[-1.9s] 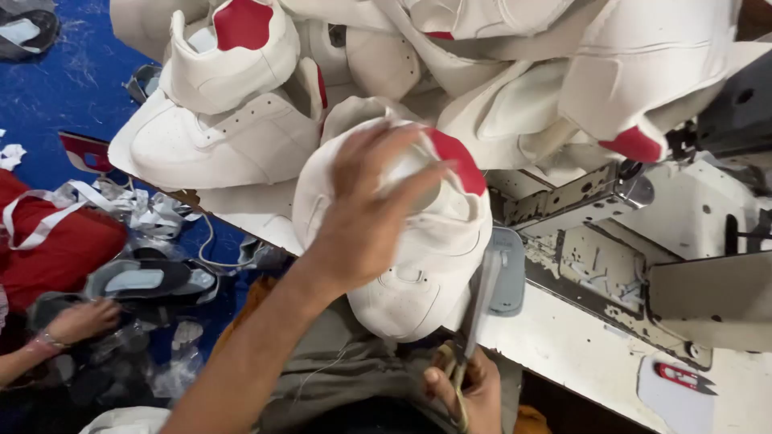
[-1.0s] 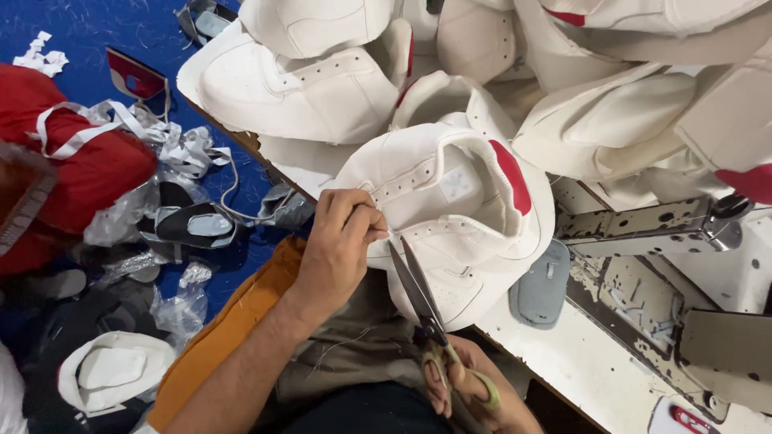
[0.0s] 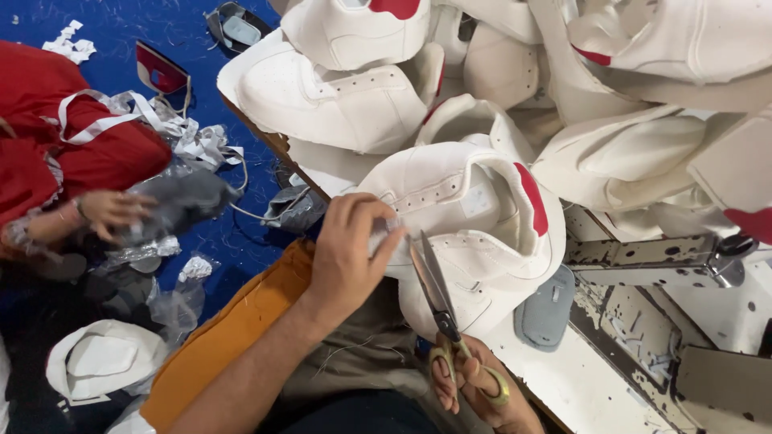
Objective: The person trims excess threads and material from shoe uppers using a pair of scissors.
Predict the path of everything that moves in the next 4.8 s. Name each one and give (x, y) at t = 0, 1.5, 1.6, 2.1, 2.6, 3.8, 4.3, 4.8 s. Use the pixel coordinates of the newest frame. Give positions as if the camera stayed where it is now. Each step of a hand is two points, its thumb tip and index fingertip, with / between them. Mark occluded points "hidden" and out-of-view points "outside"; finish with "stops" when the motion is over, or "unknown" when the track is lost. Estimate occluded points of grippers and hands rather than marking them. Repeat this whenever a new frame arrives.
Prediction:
brass-handled scissors: (446, 325) (496, 351) (498, 384) (462, 384) (443, 368) (453, 415) (442, 414) (505, 389)
white shoe upper with red heel patch: (458, 217) (489, 213) (535, 251) (492, 234) (487, 232) (492, 231) (473, 221) (442, 233)
left hand: (399, 225)/(384, 212) (396, 283)/(390, 249) (416, 312)/(445, 303) (435, 289)/(445, 252) (437, 233)/(432, 231) (445, 277)/(448, 234) (414, 227)/(399, 213) (380, 232)/(376, 206)
right hand: (477, 359)/(435, 359) (464, 380)/(463, 366) (470, 388)/(468, 380) (459, 432)/(438, 410) (467, 416)/(427, 418) outside outside/(428, 419) (465, 405)/(495, 380)

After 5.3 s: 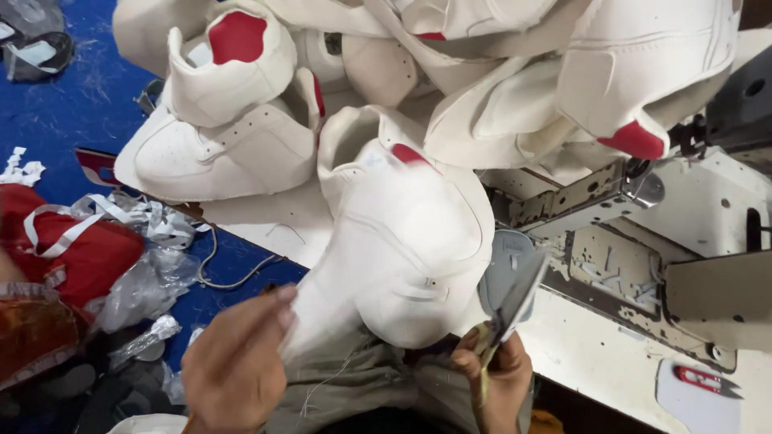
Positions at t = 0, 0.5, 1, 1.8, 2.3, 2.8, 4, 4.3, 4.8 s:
brass-handled scissors: (495, 332) (469, 338) (459, 335) (416, 345) (465, 329) (486, 334) (388, 310) (374, 292) (373, 309)
white shoe upper with red heel patch: (368, 241) (368, 242) (343, 275) hidden hidden hidden hidden hidden hidden
white shoe upper with red heel patch: (416, 187) (416, 187) (416, 187) (416, 187) (416, 187) (396, 179) (306, 130) (300, 116) (217, 125)
left hand: (288, 316)/(284, 306) (341, 290)/(281, 229) (293, 305)/(273, 275) (34, 412)/(29, 397) (255, 292)/(243, 279) (390, 248)/(405, 219) (267, 264)/(255, 259) (264, 270)/(252, 257) (197, 284)/(181, 284)
right hand: (454, 348)/(471, 338) (441, 365)/(448, 357) (423, 345)/(474, 326) (396, 374)/(419, 365) (429, 354)/(436, 351) (455, 360)/(460, 361) (392, 345)/(365, 328) (362, 330)/(367, 331) (379, 343)/(355, 335)

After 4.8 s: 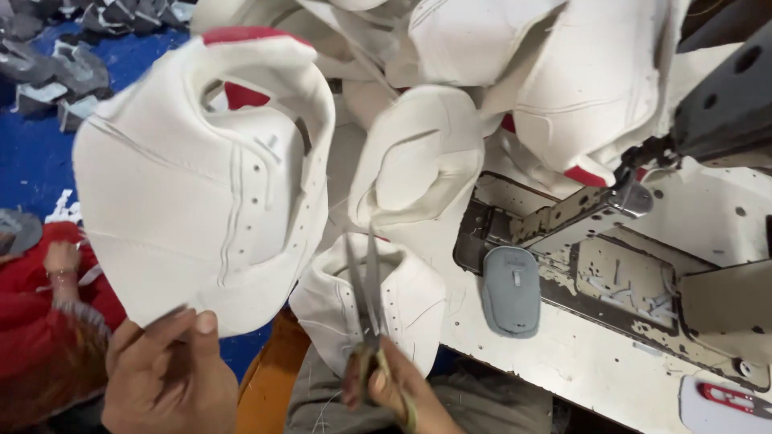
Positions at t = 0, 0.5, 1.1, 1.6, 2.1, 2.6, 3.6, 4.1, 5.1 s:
brass-handled scissors: (372, 338) (375, 299) (442, 396) (439, 394) (426, 373) (417, 364) (428, 393) (428, 401) (434, 390)
white shoe upper with red heel patch: (205, 181) (194, 221) (397, 265) (404, 264) (405, 264) (404, 269) (406, 269) (406, 273) (399, 261)
left hand: (203, 318)/(188, 319) (192, 358)/(154, 370) (362, 350)/(373, 341) (368, 295)/(374, 283) (363, 283)/(358, 280) (364, 280)/(356, 275) (353, 303)/(357, 304) (340, 286)/(329, 271) (373, 298)/(370, 294)
right hand: (375, 373)/(355, 363) (368, 343)/(368, 355) outside/(433, 429) (477, 428)/(429, 418) (454, 411)/(428, 408) (451, 398)/(417, 401) (426, 429)/(432, 425) outside (474, 420)/(427, 414)

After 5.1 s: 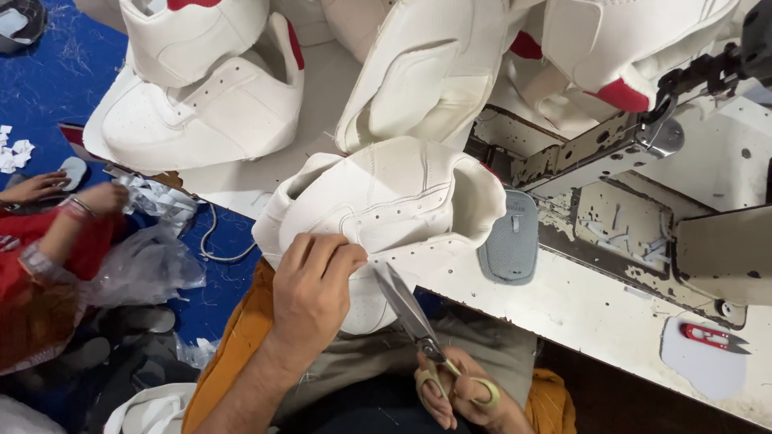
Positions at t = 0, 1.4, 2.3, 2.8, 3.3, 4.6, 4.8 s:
brass-handled scissors: (429, 348) (433, 309) (442, 329) (406, 335) (453, 333) (422, 337) (425, 338)
white shoe upper with red heel patch: (392, 217) (392, 245) hidden hidden hidden hidden hidden
white shoe upper with red heel patch: (356, 295) (356, 295) (356, 295) (140, 272) (356, 264) (387, 239) (394, 241)
left hand: (364, 258)/(361, 254) (327, 291)/(294, 261) (227, 328)/(189, 307) (168, 350)/(154, 302) (319, 341)/(333, 311) (367, 261)/(357, 258) (348, 250)/(345, 237)
right hand: (471, 377)/(422, 370) (487, 349)/(411, 352) (447, 378)/(438, 371) (399, 372)/(405, 367) (438, 365)/(424, 361) (468, 353)/(428, 378) (460, 360)/(426, 375)

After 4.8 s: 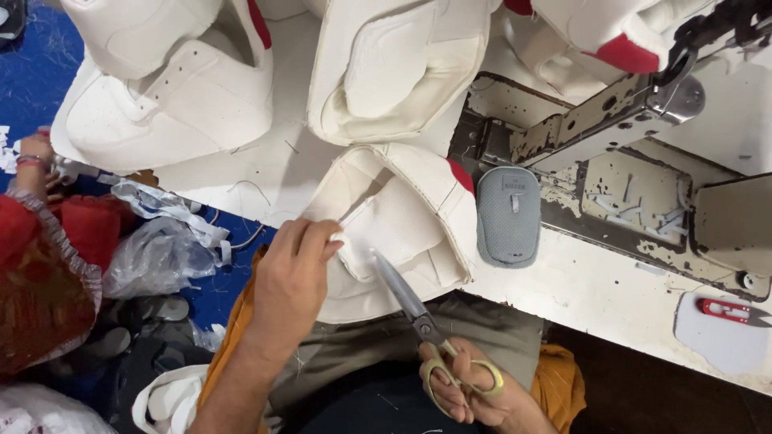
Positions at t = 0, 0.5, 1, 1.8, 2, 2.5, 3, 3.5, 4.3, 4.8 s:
brass-handled scissors: (426, 328) (406, 317) (413, 319) (468, 333) (477, 321) (457, 302) (510, 300) (478, 324) (447, 331) (433, 358)
white shoe upper with red heel patch: (386, 231) (383, 233) (384, 237) (327, 258) (313, 248) (298, 245) (354, 251) (367, 235) (353, 233) (357, 226)
left hand: (336, 242)/(333, 228) (272, 234)/(280, 234) (332, 250)/(300, 211) (240, 285)/(231, 261) (215, 276)/(210, 253) (198, 262)/(201, 244) (278, 359)/(286, 350) (305, 276)/(271, 242) (349, 301)/(353, 285) (329, 271)/(325, 270)
right hand: (462, 352)/(428, 366) (441, 335)/(424, 363) (460, 343)/(399, 351) (444, 391)/(452, 358) (439, 368)/(451, 336) (436, 336)/(479, 320) (467, 336)/(471, 327) (450, 361)/(461, 343) (427, 375)/(436, 353) (468, 388)/(438, 384)

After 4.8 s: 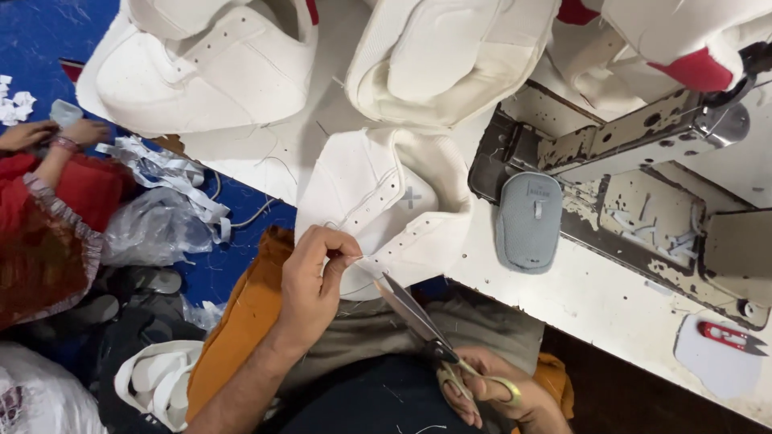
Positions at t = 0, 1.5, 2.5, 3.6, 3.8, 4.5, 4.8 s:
brass-handled scissors: (442, 350) (419, 335) (462, 295) (472, 293) (470, 290) (543, 297) (537, 296)
white shoe upper with red heel patch: (384, 211) (388, 215) (379, 236) (408, 260) (405, 258) (421, 261) (417, 262)
left hand: (353, 252)/(351, 251) (289, 242)/(280, 230) (332, 281)/(329, 241) (360, 298)/(364, 265) (355, 299)/(356, 266) (367, 321)/(362, 282) (366, 318)/(363, 283)
right hand: (477, 380)/(442, 376) (461, 359)/(412, 357) (432, 327)/(470, 312) (442, 317)/(464, 321) (436, 315)/(455, 318) (481, 319)/(496, 298) (479, 318)/(488, 293)

